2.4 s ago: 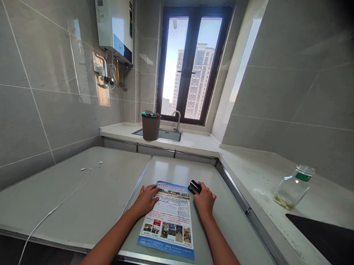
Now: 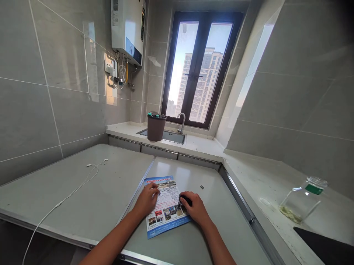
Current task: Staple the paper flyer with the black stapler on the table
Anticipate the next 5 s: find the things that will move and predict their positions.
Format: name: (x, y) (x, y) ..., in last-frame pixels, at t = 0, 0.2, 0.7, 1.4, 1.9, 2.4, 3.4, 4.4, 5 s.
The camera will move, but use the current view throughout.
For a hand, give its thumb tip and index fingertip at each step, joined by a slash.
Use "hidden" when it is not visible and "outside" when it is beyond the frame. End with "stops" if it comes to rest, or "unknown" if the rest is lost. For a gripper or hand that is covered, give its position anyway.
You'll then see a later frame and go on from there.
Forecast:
blue and white paper flyer: (165, 204) (164, 204) (163, 202) (162, 202) (161, 202) (163, 203) (168, 211) (204, 225) (204, 225)
black stapler: (186, 202) (184, 203) (181, 203) (179, 204) (178, 205) (189, 201) (178, 201) (216, 219) (216, 219)
left hand: (157, 195)/(161, 192) (165, 212)/(173, 207) (162, 214)/(178, 213) (161, 215)/(177, 213) (160, 215)/(175, 214) (158, 215)/(173, 215) (158, 200)/(161, 203) stops
right hand: (182, 198)/(179, 197) (180, 200)/(177, 197) (178, 200)/(174, 198) (177, 202)/(173, 201) (176, 204)/(175, 206) (192, 206)/(189, 200) (181, 205)/(179, 197) unknown

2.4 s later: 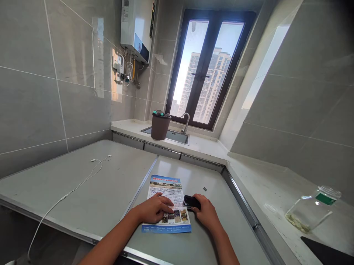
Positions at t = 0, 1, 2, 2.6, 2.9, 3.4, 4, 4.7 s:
blue and white paper flyer: (166, 202) (171, 211) (207, 227) (207, 227) (207, 227) (207, 227) (189, 219) (156, 209)
black stapler: (192, 202) (181, 201) (220, 222) (220, 222) (220, 222) (220, 222) (203, 215) (168, 202)
small strip of metal staples: (205, 188) (205, 188) (205, 188) (205, 188) (205, 188) (205, 188) (183, 182) (160, 176)
left hand: (161, 215)/(176, 215) (161, 199)/(164, 202) (161, 199)/(164, 203) (162, 200)/(165, 204) (161, 202)/(166, 205) (161, 199)/(165, 203) (159, 192)/(162, 196) (145, 184)/(147, 184)
right hand: (195, 207)/(192, 201) (184, 206)/(182, 198) unknown

